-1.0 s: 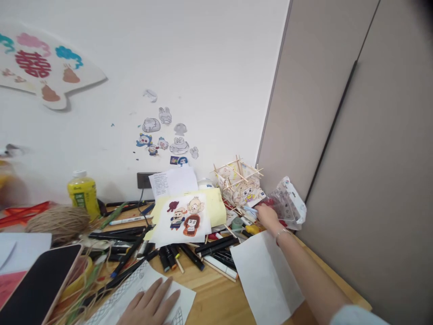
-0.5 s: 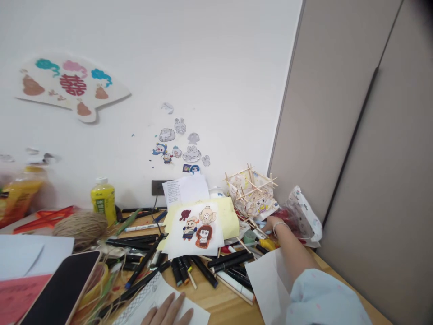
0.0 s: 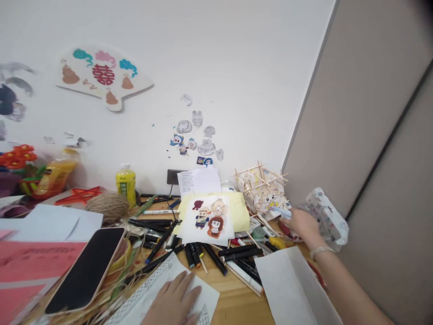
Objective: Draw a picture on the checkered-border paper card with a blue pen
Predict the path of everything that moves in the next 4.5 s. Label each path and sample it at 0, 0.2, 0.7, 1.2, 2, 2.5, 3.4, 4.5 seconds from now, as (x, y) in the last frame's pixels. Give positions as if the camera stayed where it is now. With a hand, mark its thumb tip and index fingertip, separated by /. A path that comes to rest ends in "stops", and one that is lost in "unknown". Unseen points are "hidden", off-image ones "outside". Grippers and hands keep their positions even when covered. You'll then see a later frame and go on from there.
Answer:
checkered-border paper card: (169, 298) (169, 298) (169, 298) (169, 298) (169, 298) (169, 298) (169, 298) outside
light blue pen: (281, 213) (256, 241) (224, 249) (198, 301) (204, 283) (220, 255) (217, 254) (274, 226)
small round pale blue case: hidden (249, 246) (204, 297) (194, 290) (199, 299) (203, 290) (202, 281) (256, 243)
right hand: (281, 219)/(288, 218) (244, 248)/(248, 244) (211, 254)/(210, 256) (210, 295)/(198, 285) (211, 285)/(201, 296) (211, 264)/(203, 261) (202, 267)/(200, 263) (262, 225)/(256, 225)

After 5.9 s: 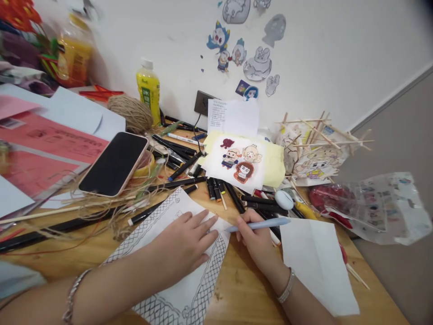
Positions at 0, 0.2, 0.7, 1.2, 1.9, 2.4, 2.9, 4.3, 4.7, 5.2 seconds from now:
checkered-border paper card: (169, 262) (169, 262) (169, 262) (169, 262) (169, 262) (172, 267) (182, 267) (178, 268) stops
light blue pen: (260, 225) (259, 224) (254, 221) (254, 223) (258, 226) (278, 222) (266, 235) (266, 246) (264, 245) (266, 238)
left hand: (210, 254)/(217, 233) (209, 253)/(220, 237) (211, 255)/(219, 235) (213, 257)/(219, 232) (211, 258)/(217, 235) (213, 265)/(215, 236) (214, 275)/(224, 245) (218, 281)/(225, 247) stops
right hand: (236, 217)/(242, 235) (236, 215)/(241, 233) (230, 212)/(234, 228) (229, 214)/(233, 230) (234, 220)/(240, 238) (251, 208)/(252, 225) (237, 223)/(247, 242) (235, 229)/(240, 247) (233, 226)/(240, 245) (239, 221)/(246, 240)

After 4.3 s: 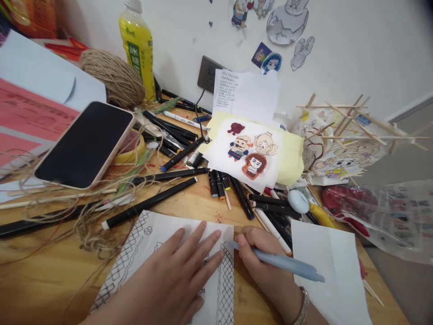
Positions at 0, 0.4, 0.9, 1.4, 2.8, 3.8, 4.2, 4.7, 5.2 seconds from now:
light blue pen: (277, 261) (276, 260) (279, 251) (280, 248) (278, 259) (275, 262) (275, 258) stops
right hand: (239, 235)/(244, 257) (237, 232)/(245, 255) (245, 226)/(253, 251) (248, 225)/(256, 248) (242, 232)/(248, 254) (240, 237)/(245, 259) (242, 234)/(248, 256) (245, 234)/(252, 258) (243, 236)/(248, 260)

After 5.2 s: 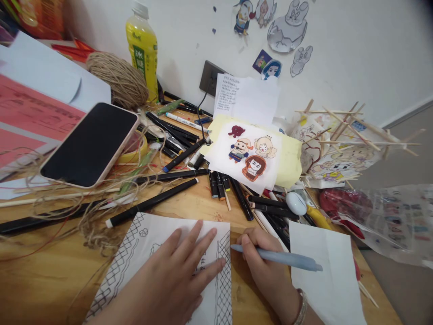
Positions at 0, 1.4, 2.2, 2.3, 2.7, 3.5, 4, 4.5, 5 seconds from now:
light blue pen: (276, 257) (269, 247) (270, 244) (270, 244) (270, 244) (270, 242) (271, 241) stops
right hand: (242, 236)/(247, 260) (238, 231)/(242, 252) (240, 232)/(246, 253) (240, 232)/(246, 253) (240, 233)/(245, 255) (239, 229)/(244, 247) (240, 229)/(245, 249) (241, 230)/(247, 250) (242, 227)/(248, 245)

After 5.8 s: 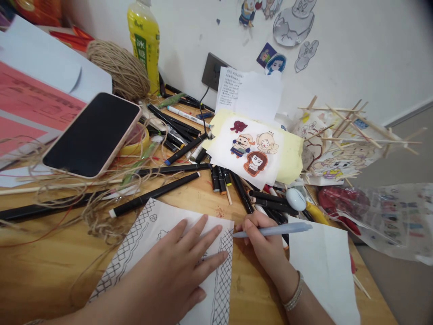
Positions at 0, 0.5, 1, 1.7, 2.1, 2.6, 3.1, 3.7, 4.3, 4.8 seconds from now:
checkered-border paper card: (170, 274) (170, 274) (170, 274) (170, 274) (170, 274) (170, 274) (178, 271) (208, 300) (218, 252) (232, 230)
light blue pen: (271, 230) (274, 229) (271, 231) (274, 230) (272, 229) (273, 230) (296, 232) (308, 232) (292, 224) (296, 220)
left hand: (213, 289)/(227, 254) (214, 289)/(228, 254) (213, 293)/(228, 255) (213, 291)/(228, 255) (212, 289)/(228, 254) (212, 291)/(228, 256) (202, 261)/(218, 238) (183, 282)/(197, 241) (190, 204)/(194, 206) (199, 195)/(196, 172)
right hand: (243, 220)/(249, 239) (245, 219)/(251, 238) (243, 220)/(249, 236) (245, 217)/(249, 233) (245, 217)/(251, 234) (246, 215)/(251, 234) (271, 206)/(266, 218) (292, 199)/(286, 198) (284, 196)/(270, 194) (274, 197)/(272, 195)

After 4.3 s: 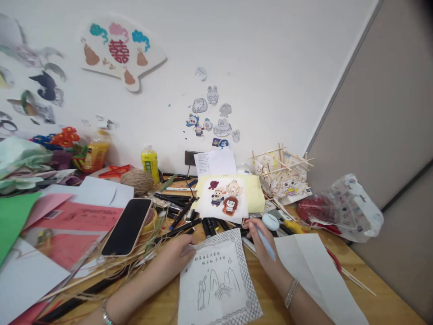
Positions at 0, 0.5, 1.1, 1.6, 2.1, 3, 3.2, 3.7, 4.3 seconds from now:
checkered-border paper card: (216, 282) (224, 262) (223, 257) (226, 255) (231, 253) (228, 260) (221, 268) (217, 255) (228, 262)
light blue pen: (265, 242) (266, 238) (265, 243) (269, 243) (282, 236) (264, 260) (254, 270) (240, 292) (253, 272)
left hand: (192, 251)/(196, 253) (197, 243)/(193, 228) (195, 245)/(192, 224) (196, 245)/(195, 225) (205, 250)/(204, 231) (204, 245)/(200, 223) (207, 250)/(210, 239) (200, 256)/(199, 224) (210, 315)/(221, 264)
right hand: (250, 222)/(246, 225) (245, 226)/(247, 225) (245, 227)/(245, 226) (249, 225)/(248, 224) (259, 219)/(258, 221) (253, 239)/(242, 236) (247, 247)/(234, 245) (219, 283)/(212, 287) (230, 268)/(219, 264)

